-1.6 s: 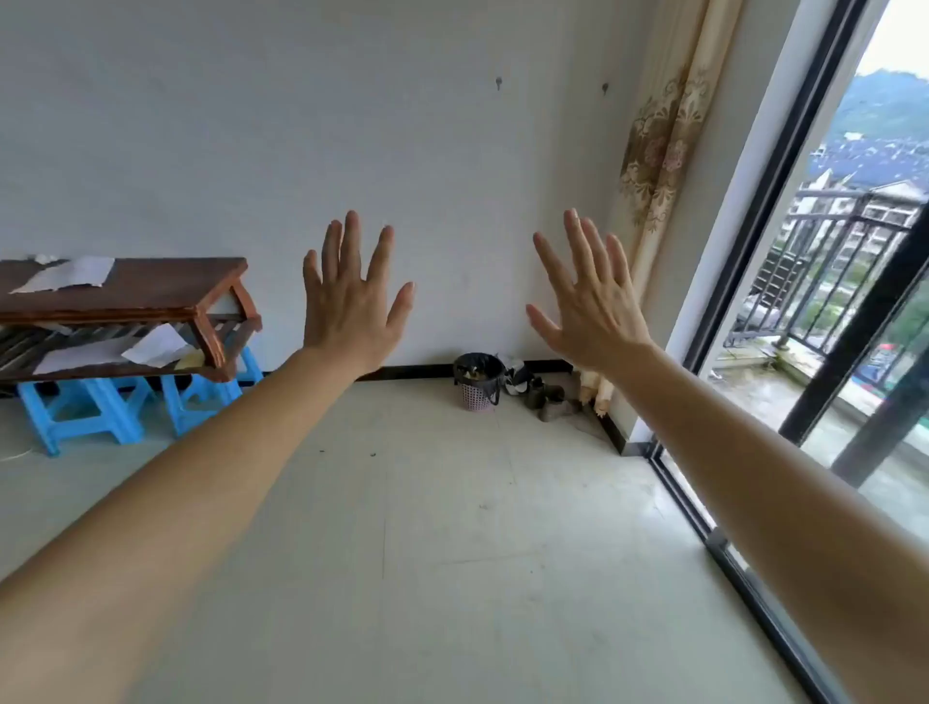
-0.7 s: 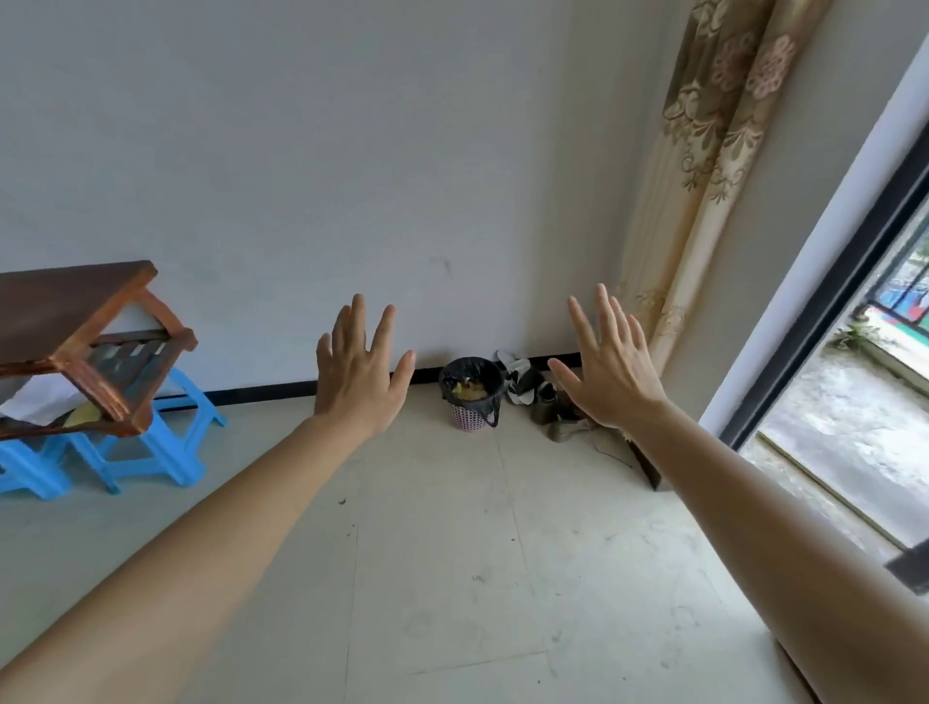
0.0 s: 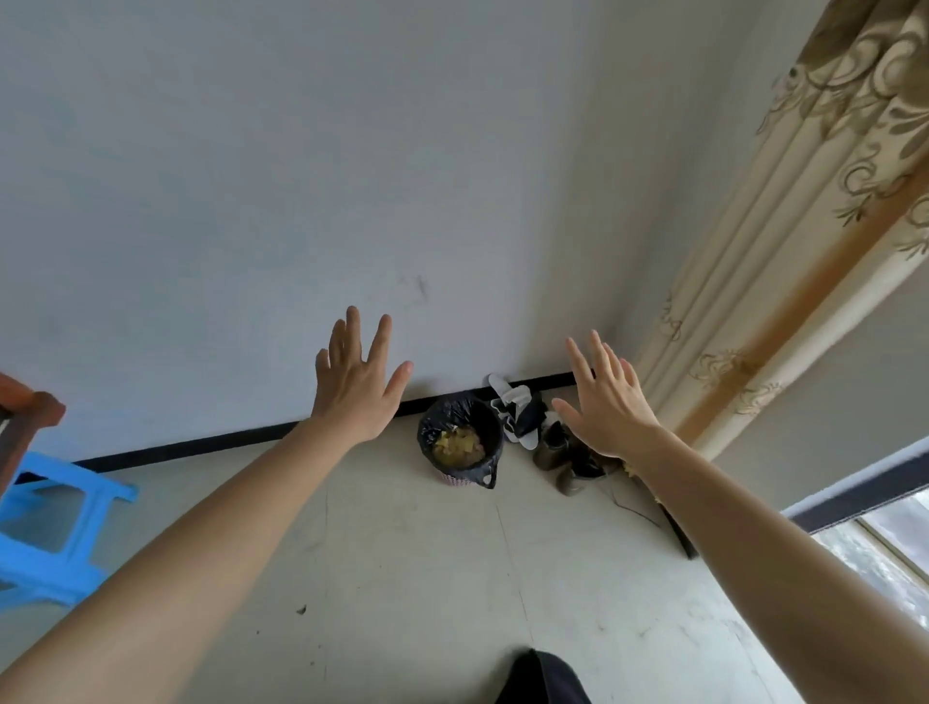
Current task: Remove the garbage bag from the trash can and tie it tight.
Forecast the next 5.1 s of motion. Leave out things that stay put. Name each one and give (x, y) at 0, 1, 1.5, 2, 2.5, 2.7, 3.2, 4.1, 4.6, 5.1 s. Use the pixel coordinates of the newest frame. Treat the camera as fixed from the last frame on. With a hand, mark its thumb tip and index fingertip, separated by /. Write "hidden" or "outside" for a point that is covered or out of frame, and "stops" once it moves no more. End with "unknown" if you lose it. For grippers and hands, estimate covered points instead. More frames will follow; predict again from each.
black garbage bag: (460, 437) (460, 437) (461, 436) (456, 443) (457, 440) (463, 434) (462, 411) (370, 382) (324, 450) (316, 489)
pink perforated trash can: (456, 473) (456, 473) (461, 447) stops
left hand: (404, 358)/(380, 314) (419, 410)/(412, 419) (415, 427)/(433, 435) (412, 439)/(410, 438) (440, 422)/(436, 426) (460, 416)/(456, 418) (432, 393)/(434, 391) (326, 363)/(320, 359) (278, 443)/(275, 441) (300, 506)/(254, 507)
right hand: (555, 394)/(576, 336) (496, 432)/(513, 440) (480, 471)/(477, 468) (489, 458)/(497, 451) (491, 453)/(489, 456) (489, 438)/(495, 436) (501, 392)/(502, 396) (403, 335)/(407, 335) (359, 415)/(366, 417) (344, 505)/(376, 472)

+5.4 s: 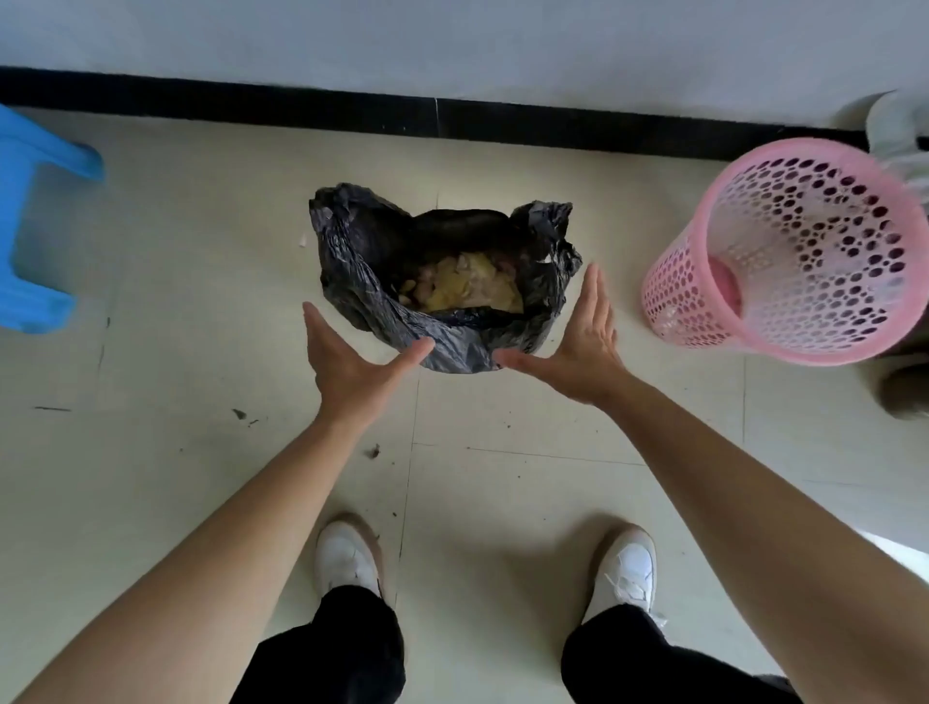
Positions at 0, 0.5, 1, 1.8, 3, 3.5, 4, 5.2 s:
black garbage bag: (444, 283) (464, 282) (462, 261) (500, 319) (452, 287) (476, 291) (491, 299) (512, 278)
left hand: (430, 336)/(315, 300) (421, 183)/(408, 175) (417, 141)/(409, 152) (489, 178)/(488, 216) (455, 184)/(464, 168) (453, 190)/(463, 186) (434, 167)/(434, 187) (409, 231)/(427, 249)
right hand: (494, 356)/(588, 265) (483, 222)/(490, 202) (505, 195)/(502, 182) (507, 246)/(526, 255) (502, 241)/(506, 224) (508, 213)/(502, 224) (522, 218)/(513, 248) (599, 190)/(604, 201)

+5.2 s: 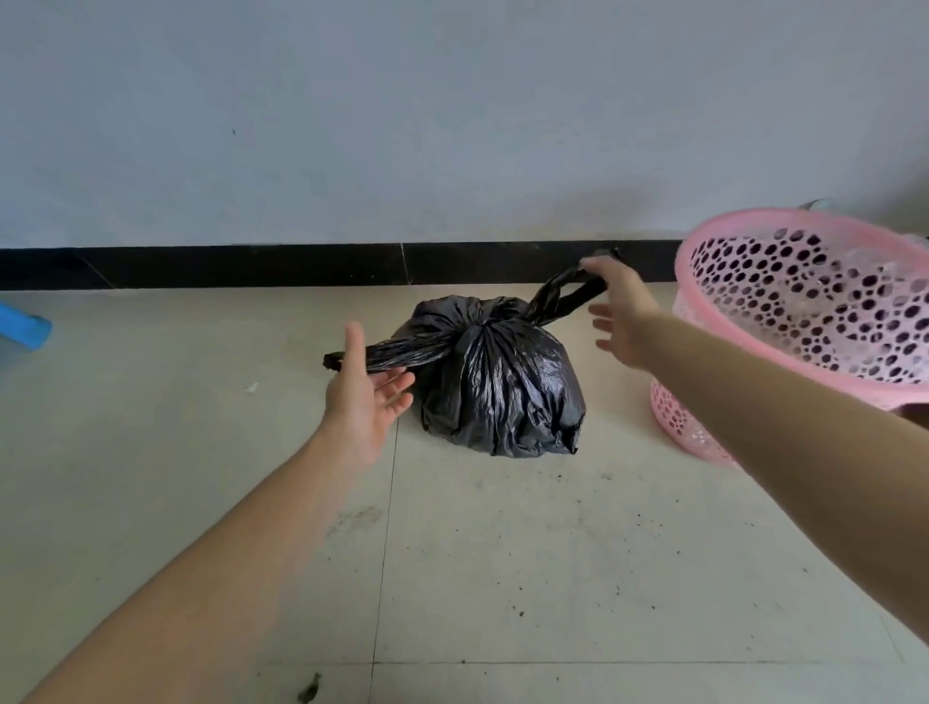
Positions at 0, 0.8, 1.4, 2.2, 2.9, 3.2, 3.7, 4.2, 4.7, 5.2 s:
black garbage bag: (493, 375) (476, 371) (477, 409) (494, 439) (498, 448) (496, 415) (469, 400) (467, 413) (505, 426) (500, 458)
left hand: (362, 329)/(386, 353) (379, 303)/(376, 291) (378, 336)/(388, 354) (435, 323)/(446, 347) (477, 340)/(496, 375) (392, 303)/(455, 336) (452, 339)/(412, 347) (453, 343)/(405, 350) (461, 371)/(402, 375) (482, 393)/(442, 376)
right hand: (575, 269)/(583, 288) (486, 273)/(491, 277) (514, 318)/(507, 335) (484, 376)/(487, 362) (474, 306)/(466, 285) (535, 258)/(520, 278) (531, 259)/(516, 283) (543, 246)/(536, 276) (501, 383)/(531, 392) (515, 400)/(481, 354)

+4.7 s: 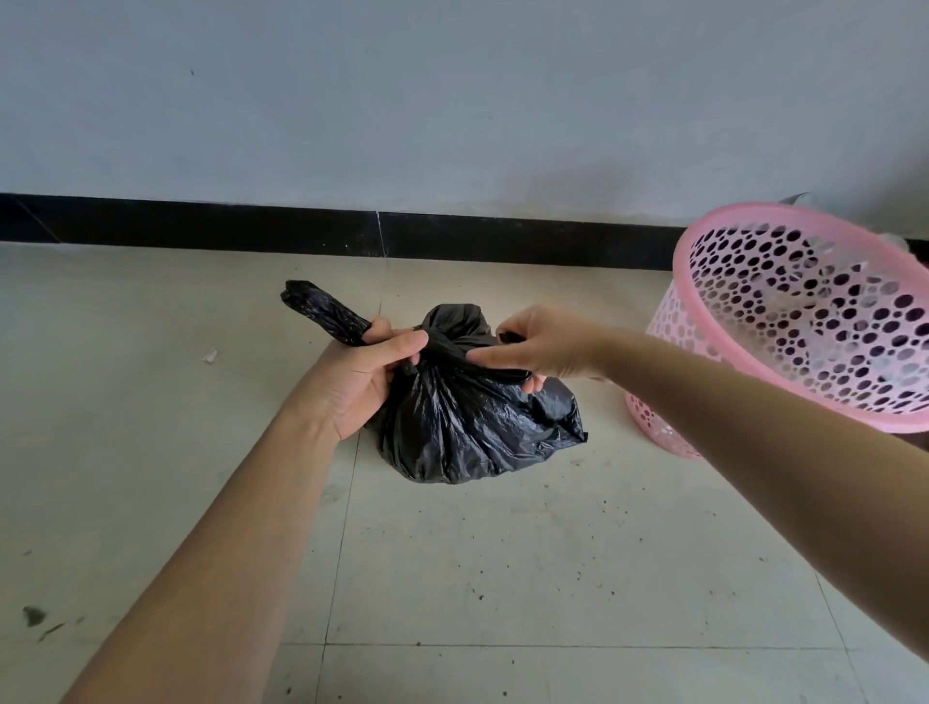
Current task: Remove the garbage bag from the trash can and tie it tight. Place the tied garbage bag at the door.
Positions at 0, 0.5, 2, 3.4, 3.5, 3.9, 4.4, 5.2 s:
black garbage bag: (472, 406) (465, 440) (483, 457) (477, 455) (477, 455) (477, 456) (480, 447) outside
left hand: (428, 346)/(364, 348) (449, 371)/(406, 350) (440, 364)/(432, 360) (458, 373)/(416, 369) (456, 369)/(420, 367) (452, 368)/(416, 366) (434, 382)/(418, 385) outside
right hand: (470, 361)/(501, 371) (484, 380)/(452, 330) (485, 396)/(483, 381) (485, 357)/(481, 358) (489, 353)/(488, 354) (478, 359)/(479, 364) (516, 370)/(523, 363) outside

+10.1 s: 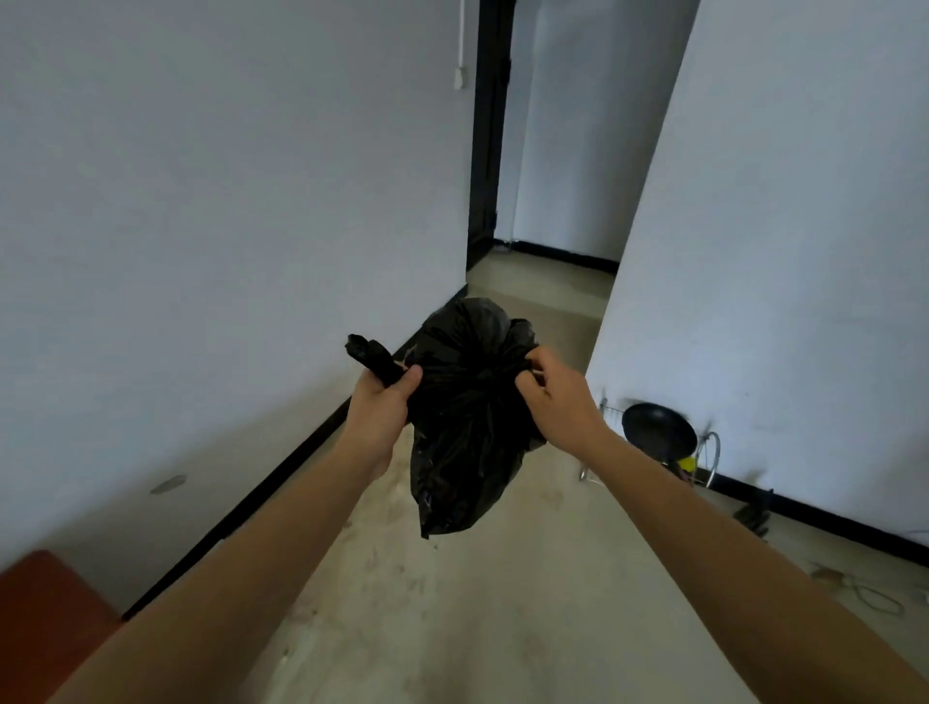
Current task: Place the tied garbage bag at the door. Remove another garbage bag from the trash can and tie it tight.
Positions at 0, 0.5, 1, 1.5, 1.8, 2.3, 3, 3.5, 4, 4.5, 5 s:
black garbage bag: (467, 409) (500, 220) (486, 173) (478, 165) (485, 177) (480, 216) (467, 287) (487, 204) hidden hidden hidden
left hand: (417, 368)/(419, 380) (467, 226)/(467, 231) (463, 185)/(464, 188) (466, 178)/(465, 180) (472, 186)/(473, 188) (471, 216)/(469, 218) (456, 285)/(455, 285) (493, 182)/(491, 183) (552, 90)/(555, 80) (589, 98)/(608, 84) (606, 138)/(639, 130)
right hand: (521, 373)/(519, 376) (524, 231)/(522, 234) (501, 183)/(501, 186) (495, 174)/(494, 177) (497, 184)/(497, 186) (490, 217)/(490, 219) (476, 286)/(474, 289) (516, 189)/(518, 191) (576, 100)/(586, 96) (582, 111)/(595, 98) (573, 158)/(583, 146)

